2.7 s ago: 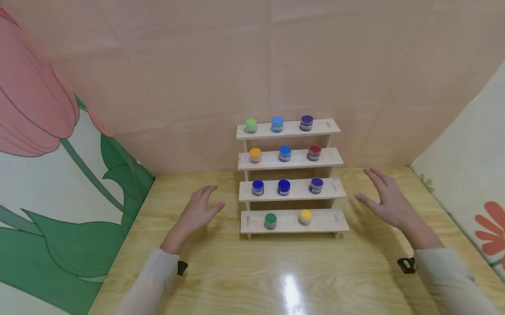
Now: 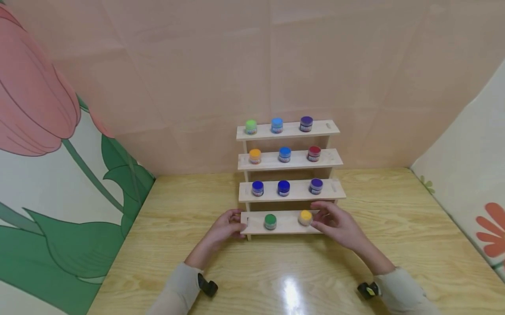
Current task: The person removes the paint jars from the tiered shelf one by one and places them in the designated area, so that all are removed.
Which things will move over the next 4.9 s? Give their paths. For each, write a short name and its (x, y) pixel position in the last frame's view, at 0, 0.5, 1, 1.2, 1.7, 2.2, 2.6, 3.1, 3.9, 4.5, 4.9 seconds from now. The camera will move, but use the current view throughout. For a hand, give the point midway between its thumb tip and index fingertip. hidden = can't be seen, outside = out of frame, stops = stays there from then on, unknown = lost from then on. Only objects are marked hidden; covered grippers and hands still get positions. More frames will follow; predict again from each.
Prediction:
yellow paint jar: (305, 218) (305, 218) (306, 218) (305, 217) (312, 217) (332, 214) (352, 206) (365, 197) (364, 198) stops
right hand: (321, 214) (316, 217) (314, 218) (314, 218) (320, 218) (341, 213) (361, 206) (375, 197) (374, 197) (369, 197) (373, 190)

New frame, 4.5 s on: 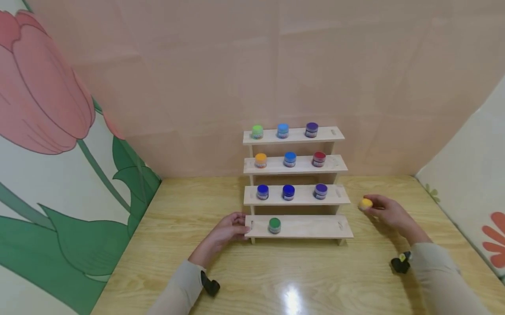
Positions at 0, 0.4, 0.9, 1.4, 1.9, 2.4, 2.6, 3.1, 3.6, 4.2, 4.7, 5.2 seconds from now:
dark green paint jar: (275, 226) (275, 226) (275, 226) (275, 226) (275, 226) (275, 226) (275, 226) (275, 225) (279, 226) (299, 224) (320, 223) (343, 219)
right hand: (374, 203) (377, 196) (358, 199) (319, 217) (297, 222) (286, 224) (284, 225) (282, 226) (286, 226) (307, 224) (328, 222) (351, 219)

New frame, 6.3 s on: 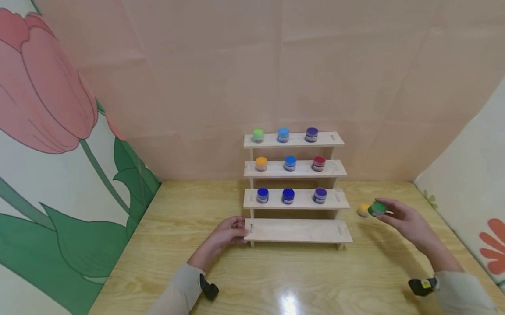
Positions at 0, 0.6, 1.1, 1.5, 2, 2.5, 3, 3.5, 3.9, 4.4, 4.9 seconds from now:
right hand: (387, 208) (392, 205) (389, 206) (388, 208) (387, 206) (381, 192) (360, 194) (349, 193) (337, 192) (329, 193) (328, 194)

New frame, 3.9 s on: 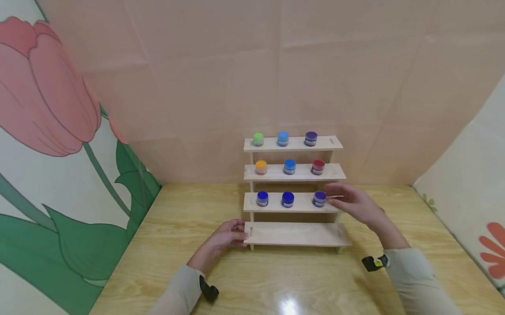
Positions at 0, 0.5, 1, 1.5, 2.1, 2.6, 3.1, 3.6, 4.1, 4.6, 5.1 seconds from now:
purple paint jar: (320, 199) (320, 199) (319, 199) (330, 197) (358, 196) (380, 199) (391, 204) (394, 208) (394, 211) (392, 213) (391, 215)
right hand: (337, 195) (328, 196) (328, 197) (338, 194) (367, 194) (389, 197) (399, 199) (400, 205) (400, 208) (398, 211) (400, 200)

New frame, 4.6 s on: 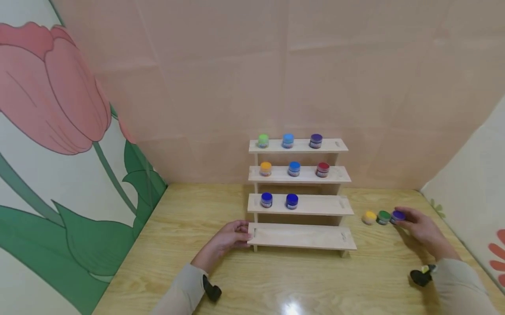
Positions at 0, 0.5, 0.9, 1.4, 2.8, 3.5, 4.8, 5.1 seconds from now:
dark blue paint jar: (292, 201) (292, 201) (292, 201) (292, 201) (292, 201) (291, 202) (323, 204) (341, 208)
right hand: (404, 215) (406, 204) (387, 194) (363, 195) (313, 198) (300, 198) (330, 202) (348, 206)

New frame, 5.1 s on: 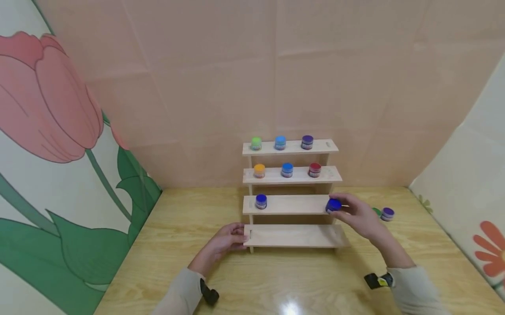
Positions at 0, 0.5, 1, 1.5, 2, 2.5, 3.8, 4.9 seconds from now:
dark blue paint jar: (334, 207) (355, 211) (367, 214) (373, 220) (369, 227) (368, 231) stops
right hand: (340, 204) (361, 209) (375, 213) (380, 218) (376, 225) (374, 229) (296, 195) (268, 200)

